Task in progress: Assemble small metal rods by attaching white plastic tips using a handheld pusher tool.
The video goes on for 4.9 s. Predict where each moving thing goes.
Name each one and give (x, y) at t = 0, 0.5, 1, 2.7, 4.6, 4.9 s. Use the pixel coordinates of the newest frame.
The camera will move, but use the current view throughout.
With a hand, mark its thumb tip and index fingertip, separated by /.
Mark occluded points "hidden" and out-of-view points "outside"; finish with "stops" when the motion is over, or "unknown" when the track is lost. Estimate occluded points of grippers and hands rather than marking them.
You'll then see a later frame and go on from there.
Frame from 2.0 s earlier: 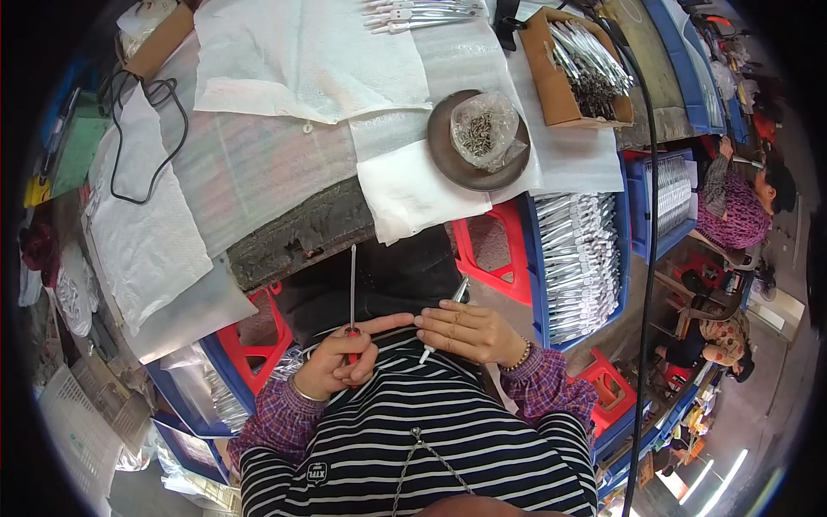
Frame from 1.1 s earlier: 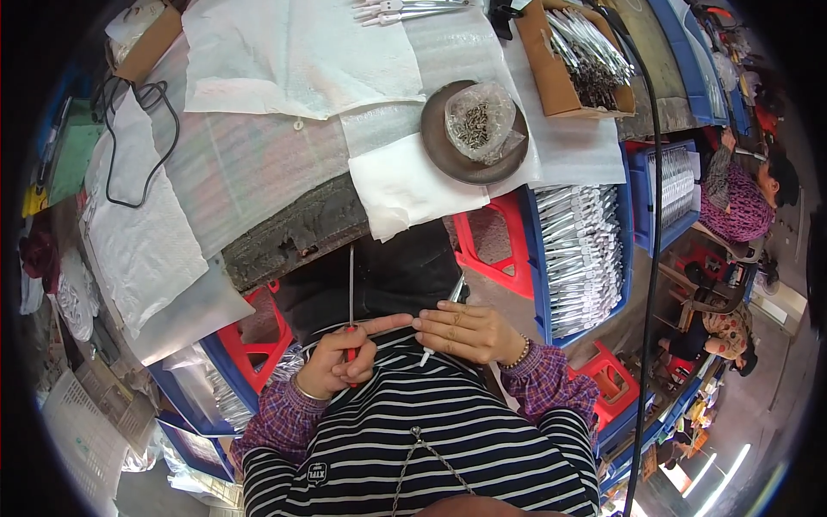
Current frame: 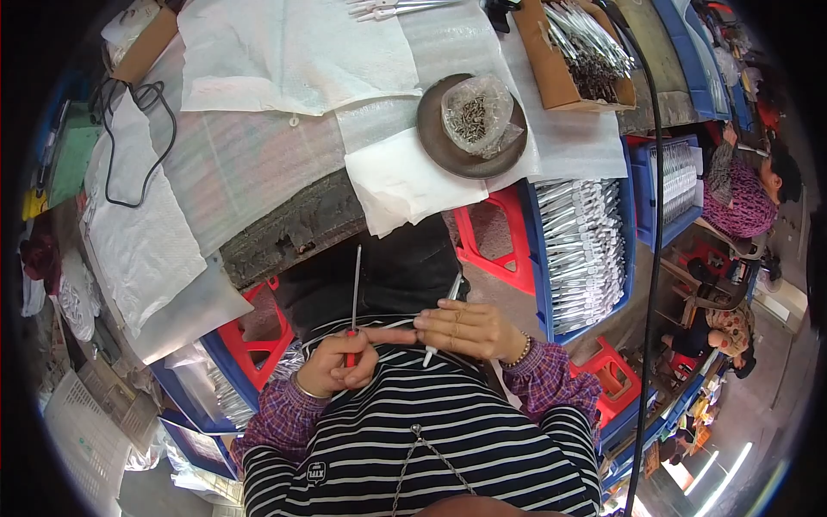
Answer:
red-handled screwdriver: (354, 314) (384, 367) (389, 369) (375, 309) (392, 314) (390, 322)
metal rod with white tip: (442, 321) (454, 298) (437, 309) (456, 290) stops
left hand: (365, 333)/(406, 334) (384, 346)/(409, 320) (391, 346)/(417, 326) (367, 332)/(368, 304) (380, 331)/(385, 315) (377, 320)/(398, 319)
right hand: (440, 340)/(425, 330) (442, 306)/(438, 288) (423, 322)/(416, 306) (442, 285)/(435, 267) (448, 283)/(447, 262) (450, 286)/(449, 266)

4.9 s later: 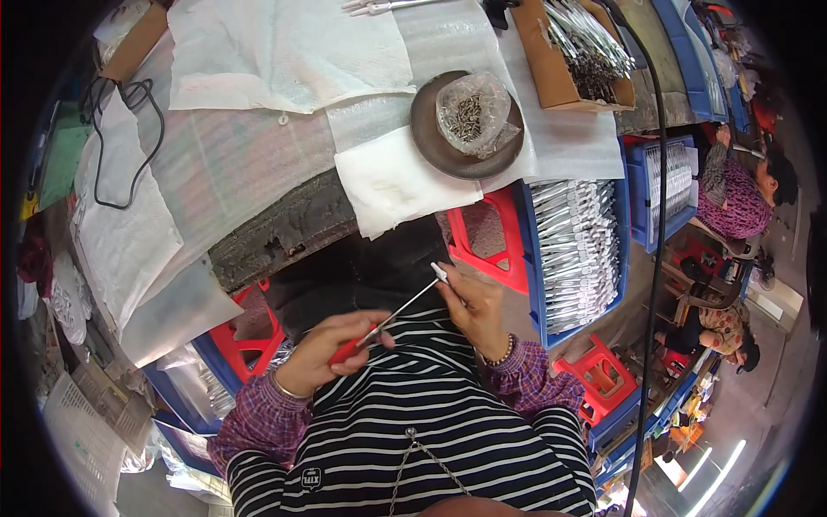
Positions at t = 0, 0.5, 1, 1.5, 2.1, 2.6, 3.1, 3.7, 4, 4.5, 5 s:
red-handled screwdriver: (382, 323) (380, 322) (376, 313) (379, 312) (377, 313) (370, 314) stops
metal rod with white tip: (454, 288) (447, 287) (442, 285) (444, 284) (438, 285) (431, 281) (431, 278) (433, 277) (437, 283) (437, 277) (439, 275)
left hand: (369, 322)/(390, 320) (374, 330)/(377, 320) (371, 327)/(372, 310) (369, 332)/(374, 312) (367, 336)/(376, 313) (369, 321)/(377, 323) (369, 321)/(372, 308) (360, 333)/(356, 301) (360, 335)/(357, 312) (361, 333)/(362, 310) (363, 328)/(363, 307)
right hand: (443, 286)/(442, 267) (437, 286)/(436, 270) (433, 284)/(432, 271) (433, 280)/(427, 266) (430, 283)/(428, 266) (421, 279)/(422, 272) (421, 274)/(428, 278) (424, 274)/(414, 256) (425, 277)/(418, 258) (426, 275)/(423, 256) (429, 275)/(427, 255)

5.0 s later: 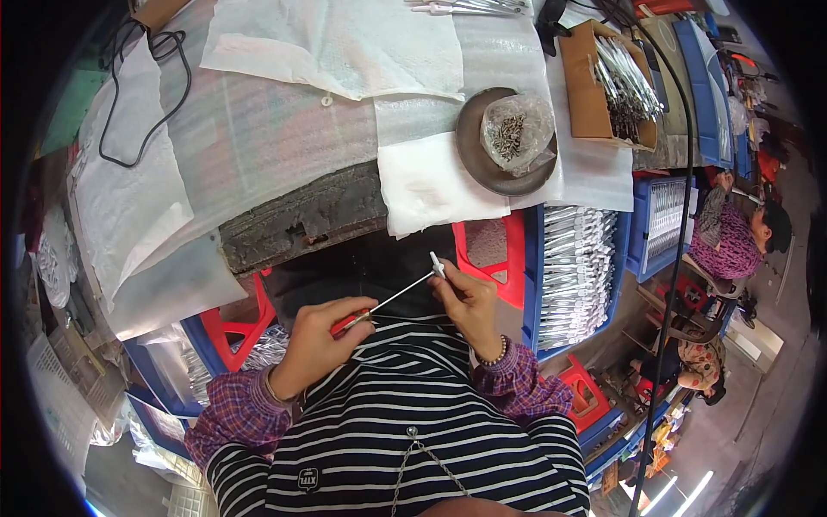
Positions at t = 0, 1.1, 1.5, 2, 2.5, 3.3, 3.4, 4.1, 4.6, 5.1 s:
red-handled screwdriver: (377, 308) (377, 305) (363, 303) (170, 346) (211, 330) (364, 276) (342, 273) (269, 332) (196, 351) (335, 316)
metal rod with white tip: (447, 282) (441, 279) (448, 270) (421, 278) (404, 285) (402, 306) (403, 297) (410, 310) (415, 295) (584, 338)
small white bottle: hidden hidden hidden hidden (182, 332) (363, 254) (343, 253) (261, 306) hidden hidden
left hand: (368, 326)/(371, 305) (369, 315)/(373, 302) (352, 328)/(348, 307) (188, 341)/(180, 337) (190, 338)/(185, 339) (349, 275)/(350, 251) (339, 272)/(332, 253) (267, 315)/(253, 304) (195, 352)/(189, 337) (331, 299)/(350, 298)
right hand: (437, 280)/(437, 260) (431, 277)/(432, 258) (439, 268)/(436, 249) (411, 279)/(403, 258) (398, 289)/(385, 262) (396, 307)/(378, 285) (398, 298)/(380, 276) (401, 281)/(369, 302) (413, 295)/(395, 296) (594, 328)/(595, 320)

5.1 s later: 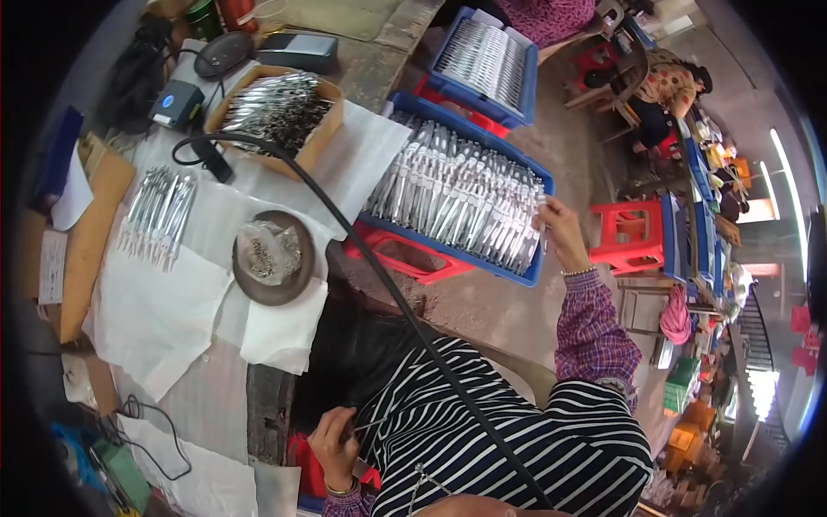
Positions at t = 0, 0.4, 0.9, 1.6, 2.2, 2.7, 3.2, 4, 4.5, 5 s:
red-handled screwdriver: (357, 430) (343, 422) (343, 421) (166, 455) (87, 450) (90, 423) (83, 426) (99, 445) (101, 435) (100, 429)
metal rod with white tip: (543, 222) (555, 240) (538, 246) (531, 246) hidden hidden hidden hidden hidden hidden
left hand: (346, 423)/(350, 413) (339, 423)/(342, 411) (344, 417)/(345, 406) (289, 450)/(287, 442) (92, 434)/(83, 423) (98, 385)/(93, 377) (81, 412)/(79, 413) (92, 422)/(89, 422) (97, 412)/(93, 414) (97, 414)/(94, 415)
right hand: (538, 207)/(534, 200) (556, 230)/(554, 227) (538, 241)/(542, 234) (541, 241)/(544, 233) outside (210, 435)/(195, 435) outside outside outside outside

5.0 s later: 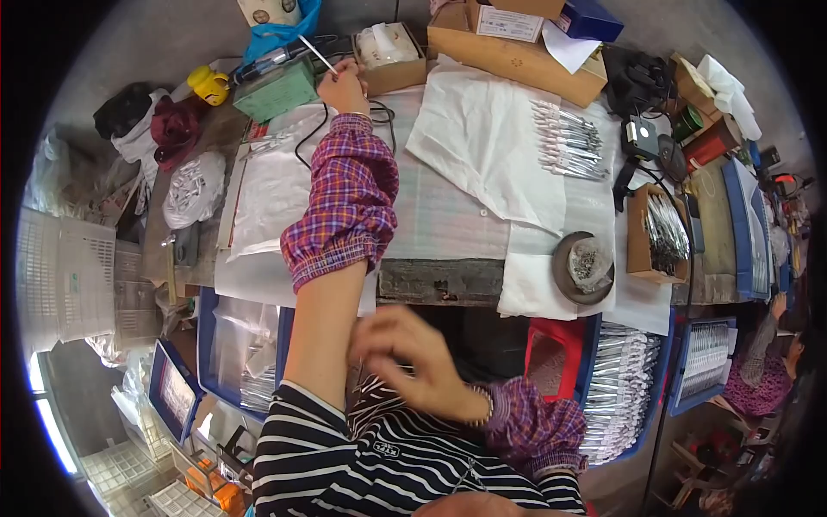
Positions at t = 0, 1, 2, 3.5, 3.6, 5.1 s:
red-handled screwdriver: (329, 66) (376, 69) (456, 310) (456, 335) (457, 335) (457, 345)
left hand: (347, 65)/(345, 61) (409, 78)/(413, 74) (465, 339)/(470, 336) (471, 359)/(489, 355) (470, 357)/(489, 355) (471, 362)/(489, 367)
right hand: (369, 359)/(356, 347) (403, 386)/(397, 357) (544, 331)/(538, 335) (515, 384)/(500, 362) stops

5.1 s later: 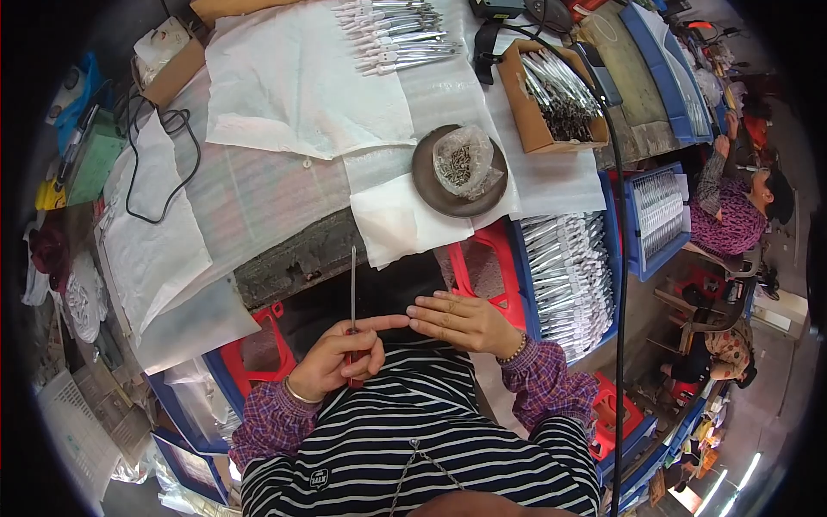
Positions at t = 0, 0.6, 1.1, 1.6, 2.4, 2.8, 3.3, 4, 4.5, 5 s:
red-handled screwdriver: (353, 315) (360, 299) (371, 54) (360, 61) (418, 326) (386, 322) (383, 329) (384, 330) (384, 338) (380, 341)
metal rod with white tip: hidden hidden (409, 65) (399, 65) (429, 323) (441, 303) (442, 301) (447, 303) (446, 304) (437, 310)
left hand: (374, 330)/(402, 321) (376, 324)/(393, 314) (364, 61)/(363, 53) (351, 63)/(353, 56) (397, 323)/(403, 308) (375, 345)/(381, 320) (371, 351)/(376, 325) (373, 350)/(378, 327) (366, 339)/(382, 334) (364, 343)/(382, 340)
right hand: (438, 334)/(413, 318) (430, 329)/(419, 324) (431, 329)/(422, 322) (423, 323)/(412, 316) (423, 319)/(411, 328) (436, 300)/(425, 297) (435, 300)/(426, 293) (434, 304)/(430, 294) (436, 306)/(436, 289) (428, 310)/(427, 294)

